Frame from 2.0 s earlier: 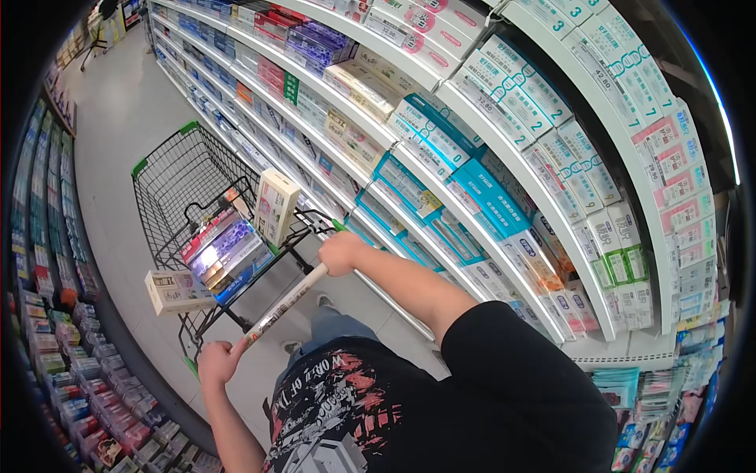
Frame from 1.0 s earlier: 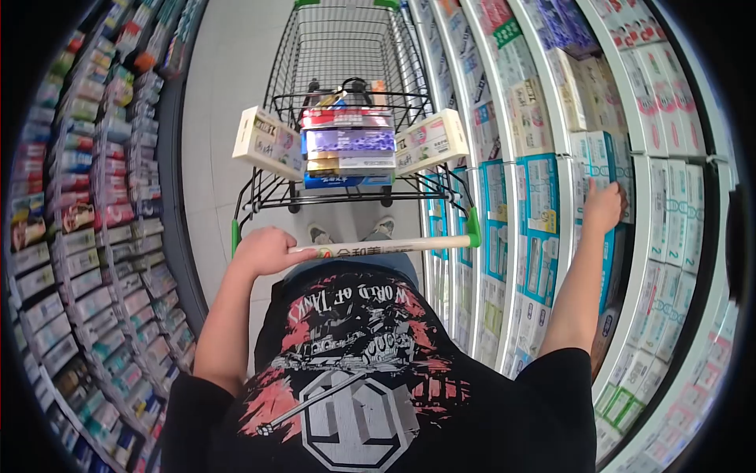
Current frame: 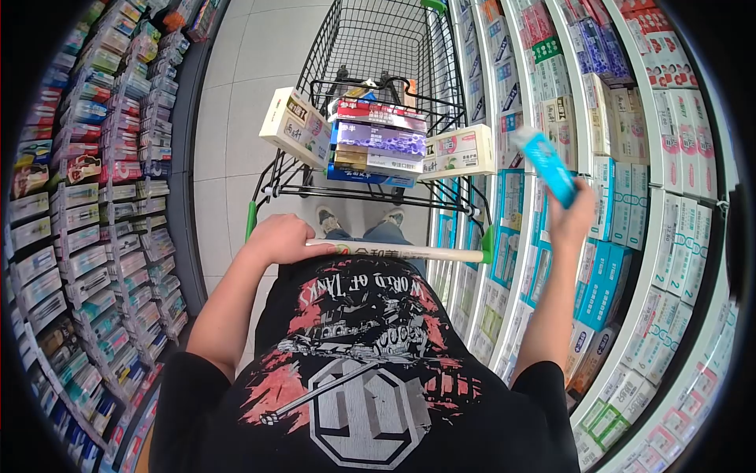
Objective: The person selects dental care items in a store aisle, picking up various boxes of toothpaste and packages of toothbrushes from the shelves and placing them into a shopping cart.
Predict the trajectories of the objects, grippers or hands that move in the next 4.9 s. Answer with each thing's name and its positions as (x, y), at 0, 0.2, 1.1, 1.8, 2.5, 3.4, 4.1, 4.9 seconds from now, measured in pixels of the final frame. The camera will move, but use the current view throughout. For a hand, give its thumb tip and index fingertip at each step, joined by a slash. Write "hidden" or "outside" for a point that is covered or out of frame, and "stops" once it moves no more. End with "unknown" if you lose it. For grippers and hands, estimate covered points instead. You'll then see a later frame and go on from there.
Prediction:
black wire shopping cart with green corners: (378, 104) (379, 104) (374, 107) (380, 113) (380, 113) (403, 120) (406, 148) (385, 185)
teal and white toothpaste box: (547, 166) (433, 156) (365, 177) (367, 183) (366, 185) (338, 180) stops
left hand: (333, 251)/(296, 252) (333, 250)/(297, 251) (333, 250)/(296, 252) (349, 180)/(332, 171) (344, 170)/(325, 168) (311, 228)/(296, 233) (303, 245)/(290, 247) (299, 299)/(288, 301)
right hand: (550, 188)/(575, 179) (454, 178)/(471, 154) (392, 189)/(388, 170) (399, 189)/(402, 172) (420, 185)/(428, 184) (445, 259)/(444, 256) (445, 277)/(442, 271) (523, 348)/(532, 345)

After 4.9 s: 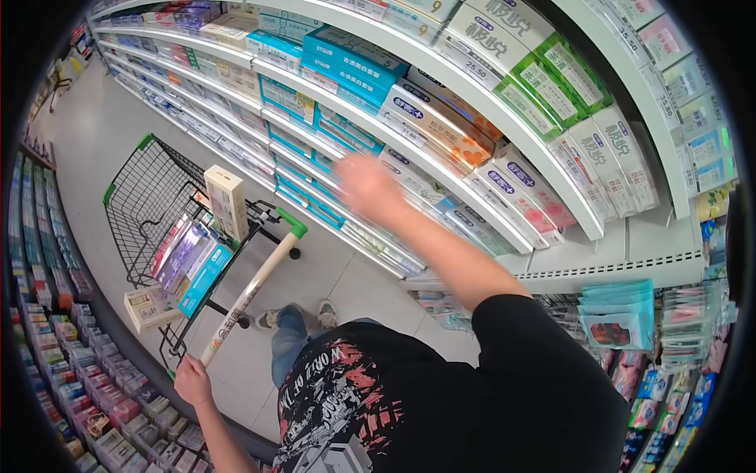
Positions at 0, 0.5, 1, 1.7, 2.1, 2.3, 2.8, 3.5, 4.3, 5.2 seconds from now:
black wire shopping cart with green corners: (180, 242) (187, 246) (184, 246) (186, 247) (186, 248) (187, 247) (187, 247) (188, 249) (180, 258) (173, 289)
left hand: (188, 357)/(191, 366) (196, 362)/(200, 370) (197, 361)/(200, 371) (198, 361)/(201, 372) (199, 361)/(202, 372) (199, 361)/(202, 370) (201, 361)/(204, 372) (204, 360)/(206, 370) (235, 383)/(219, 391) (217, 402)/(214, 401)
right hand: (339, 188)/(340, 176) (432, 119)/(449, 98) (431, 123)/(446, 105) (449, 103)/(460, 91) (456, 91)/(464, 74) (456, 90)/(463, 73) (453, 91)/(459, 77) (312, 282)/(289, 262) (292, 277)/(292, 272) (283, 314)/(284, 307)

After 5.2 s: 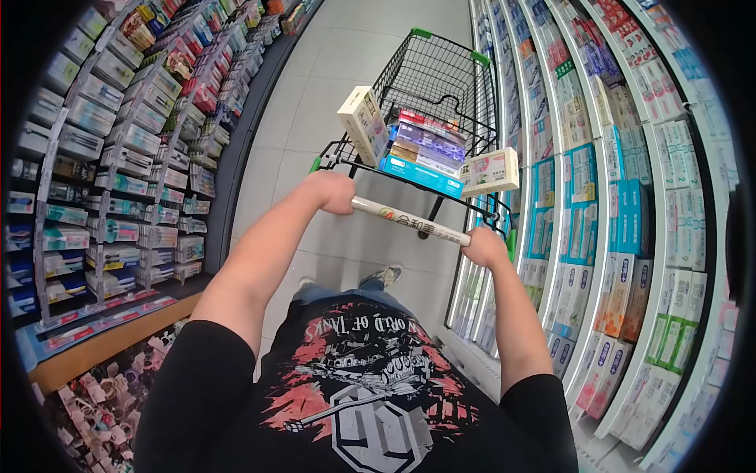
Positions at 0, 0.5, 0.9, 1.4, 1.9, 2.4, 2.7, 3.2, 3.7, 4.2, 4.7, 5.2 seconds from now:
black wire shopping cart with green corners: (428, 132) (380, 147) (325, 148) (275, 125) (249, 111) (228, 112) (215, 118) (211, 125) (209, 128) (209, 128) (206, 124) (171, 112)
blue and yellow twin toothbrush pack: hidden hidden hidden (71, 261) (71, 261) (71, 261) (71, 261) (70, 267) (71, 264) (76, 265) (99, 279) (153, 208)
left hand: (345, 210)/(338, 205) (303, 238)/(301, 232) (263, 253)/(266, 249) (235, 234)/(218, 221) (211, 215)/(200, 202) (75, 255)/(73, 257) (60, 251)/(59, 254) (59, 258)/(50, 279) (58, 259)/(54, 273) (57, 277)/(57, 274) (80, 278)/(79, 271) (139, 205)/(141, 201)
right hand: (465, 250)/(466, 247) (436, 270)/(439, 266) (408, 269)/(415, 263) (343, 236)/(353, 233) (292, 222)/(311, 205) (230, 206)/(254, 198) (217, 213)/(240, 207) (215, 225)/(237, 220) (214, 226)/(236, 220) (214, 225)/(236, 221) (205, 226)/(232, 220) (149, 204)/(164, 198)

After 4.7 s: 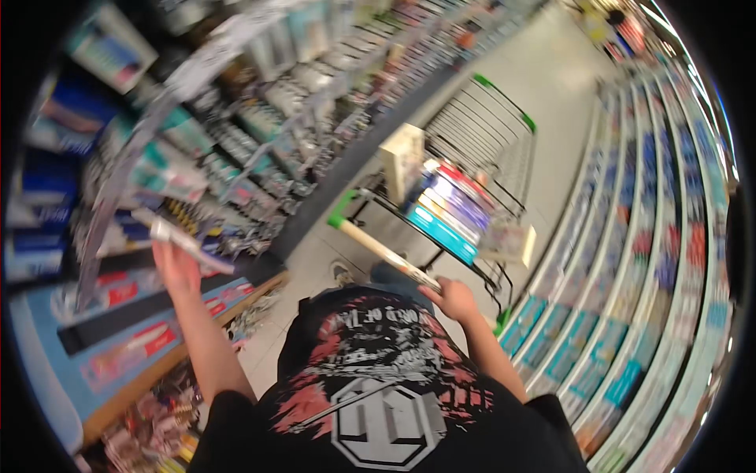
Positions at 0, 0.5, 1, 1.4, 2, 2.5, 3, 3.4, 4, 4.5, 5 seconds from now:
black wire shopping cart with green corners: (458, 183) (500, 195) (484, 197) (485, 197) (484, 191) (489, 179) (480, 175) (476, 178) (475, 175) (480, 168) (490, 150)
blue and yellow twin toothbrush pack: (183, 241) (406, 264) (547, 253) (514, 244) (517, 235) stops
left hand: (163, 238)/(160, 222) (390, 248)/(392, 242) (373, 195)/(363, 172) (379, 203)/(364, 182) (376, 203)/(361, 183) (391, 196)/(379, 176) (400, 189)/(390, 174) (397, 190)/(388, 172) (397, 191)/(387, 174) (398, 184)/(390, 173) (410, 163)/(401, 152)
right hand: (419, 290)/(439, 294) (448, 286)/(444, 275) (562, 265)/(553, 269) (528, 237)/(526, 240) (493, 278)/(498, 287) (481, 285)/(482, 301) (489, 276)/(492, 288) (486, 276)/(485, 289) (489, 276)/(487, 283) (509, 267)/(508, 277) (516, 247)/(516, 259)

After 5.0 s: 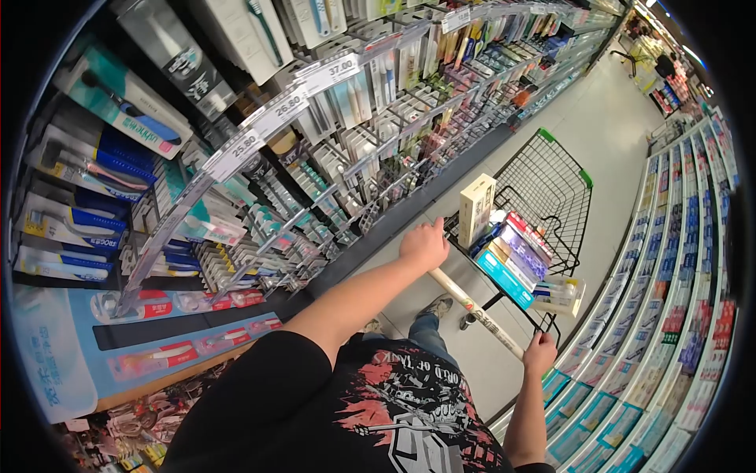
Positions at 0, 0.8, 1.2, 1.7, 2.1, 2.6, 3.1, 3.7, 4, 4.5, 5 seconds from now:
black wire shopping cart with green corners: (526, 231) (547, 195) (553, 189) (553, 188) (548, 190) (548, 192) (555, 194) stops
gold toothbrush package: (283, 142) (283, 142) (283, 142) (283, 142) (283, 142) (283, 142) (283, 142) (275, 141) (272, 145) (283, 149) (340, 173)
left hand: (441, 241)/(435, 228) (467, 195)/(459, 180) (478, 183)/(468, 170) (413, 111)/(406, 110) (375, 102)/(370, 104) (457, 190)/(441, 196) (433, 169)/(425, 171) (293, 136)/(258, 154) (295, 146)/(269, 154) (310, 149)/(278, 157) (359, 186)/(338, 188)
right hand: (539, 332)/(538, 343) (544, 285)/(543, 304) (545, 278)/(541, 297) (521, 266)/(525, 274) (512, 271)/(522, 280) (513, 277)/(523, 279) (522, 275)/(535, 277) (523, 275)/(536, 278) (523, 276)/(537, 279) (522, 276)/(536, 279) (520, 277)/(530, 283)

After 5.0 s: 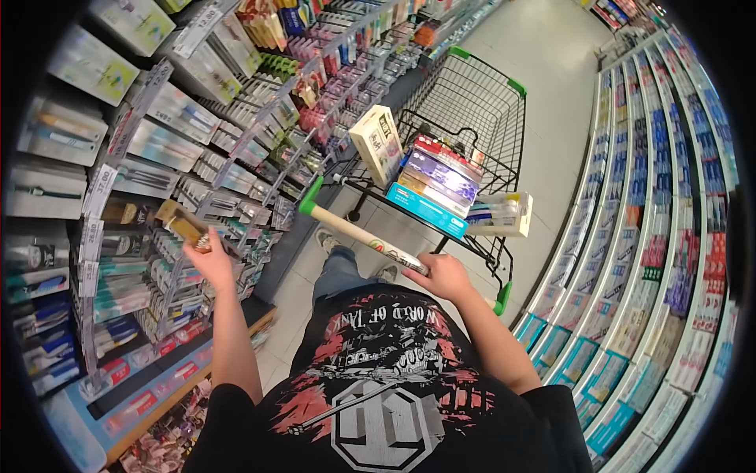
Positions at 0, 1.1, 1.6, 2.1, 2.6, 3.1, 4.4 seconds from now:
black wire shopping cart with green corners: (449, 154) (453, 174) (456, 174) (457, 174) (456, 172) (444, 166) (467, 158)
gold toothbrush package: (184, 226) (357, 182) (395, 177) (397, 182) (398, 154) stops
left hand: (206, 228)/(194, 234) (331, 172)/(332, 173) (395, 156)/(381, 150) (405, 147)/(395, 132) (349, 216)/(334, 191) (348, 220)/(327, 201) (347, 179)/(340, 187)
right hand: (406, 273)/(426, 273) (450, 279)/(458, 274) (453, 287)/(458, 292) (453, 287)/(457, 291) (460, 311)/(471, 304) (466, 318)/(475, 312) (470, 297)/(481, 299)

